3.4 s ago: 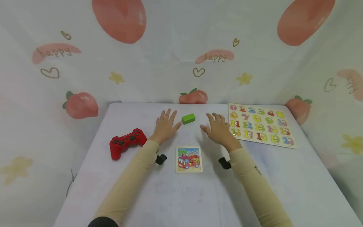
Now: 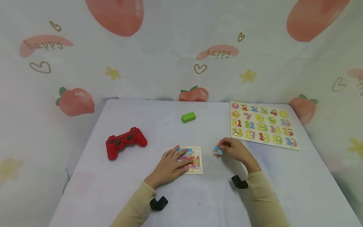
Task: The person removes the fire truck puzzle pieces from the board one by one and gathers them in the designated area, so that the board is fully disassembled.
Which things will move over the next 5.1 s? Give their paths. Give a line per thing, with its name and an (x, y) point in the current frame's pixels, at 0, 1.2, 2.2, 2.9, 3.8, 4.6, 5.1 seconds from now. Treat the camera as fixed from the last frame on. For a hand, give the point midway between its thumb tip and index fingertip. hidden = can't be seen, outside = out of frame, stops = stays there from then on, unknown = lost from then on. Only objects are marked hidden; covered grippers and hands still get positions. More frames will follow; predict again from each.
red puzzle piece with yellow hose: (196, 161) (196, 161) (196, 161) (196, 160) (197, 159) (197, 159) (224, 163)
right hand: (218, 148) (220, 153) (196, 162) (196, 161) (199, 156) (199, 156) (225, 160)

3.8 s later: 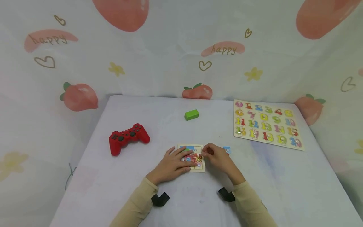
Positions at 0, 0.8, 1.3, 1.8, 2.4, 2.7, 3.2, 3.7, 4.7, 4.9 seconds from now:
red puzzle piece with yellow hose: (199, 158) (199, 157) (226, 162) stops
corner puzzle piece with wheel: (199, 166) (199, 166) (199, 166) (199, 166) (199, 166) (199, 166) (199, 166) (198, 165) (207, 165) (220, 166)
right hand: (201, 155) (201, 154) (228, 159) (230, 158) (230, 161) (231, 159) (199, 165) (198, 166) (209, 163) (222, 165)

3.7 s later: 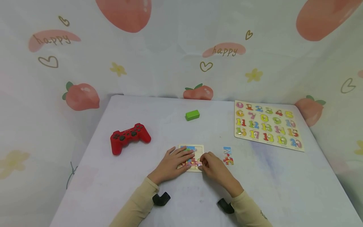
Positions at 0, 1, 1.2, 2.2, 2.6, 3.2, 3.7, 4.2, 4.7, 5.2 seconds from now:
corner puzzle piece with wheel: (199, 165) (208, 164) (221, 166) (232, 173) stops
right hand: (199, 166) (210, 162) (223, 165) (232, 172) (228, 168) (195, 153) (193, 152) (194, 150) (194, 149) (199, 145)

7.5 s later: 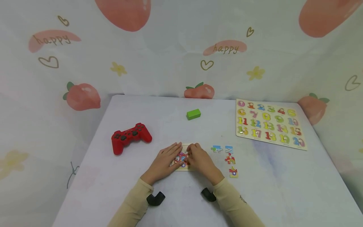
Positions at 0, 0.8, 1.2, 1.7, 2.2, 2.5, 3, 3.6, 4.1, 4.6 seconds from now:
red puzzle piece with blue window: (184, 158) (184, 157) (184, 158) (187, 155) (218, 157) (220, 158) (218, 160) stops
right hand: (185, 156) (186, 157) (185, 157) (190, 152) (220, 155) (221, 157) (219, 158) (217, 158) (188, 164) (185, 166)

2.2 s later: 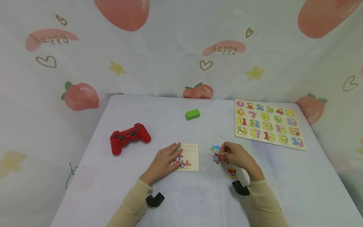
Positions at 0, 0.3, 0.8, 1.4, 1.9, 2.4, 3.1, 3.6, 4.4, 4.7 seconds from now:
puzzle edge piece with wheel: (185, 165) (185, 165) (185, 165) (185, 165) (185, 165) (183, 164) (182, 164) (215, 164) (216, 172) (218, 172)
left hand: (181, 158) (181, 158) (181, 158) (181, 158) (180, 156) (179, 156) (178, 155) (175, 153) stops
right hand: (219, 155) (220, 157) (218, 158) (216, 158) (187, 165) (184, 166) (186, 164) (217, 164) (220, 172) (214, 167)

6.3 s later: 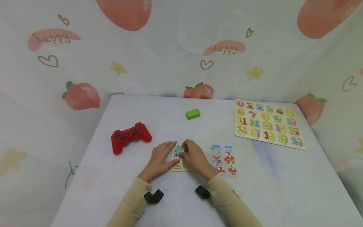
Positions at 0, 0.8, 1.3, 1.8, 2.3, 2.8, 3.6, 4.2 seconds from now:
puzzle corner piece with green tree: (178, 149) (195, 147) (207, 148) stops
right hand: (179, 152) (196, 148) (206, 150) (205, 149) (181, 159) (179, 158) (179, 155) (180, 154)

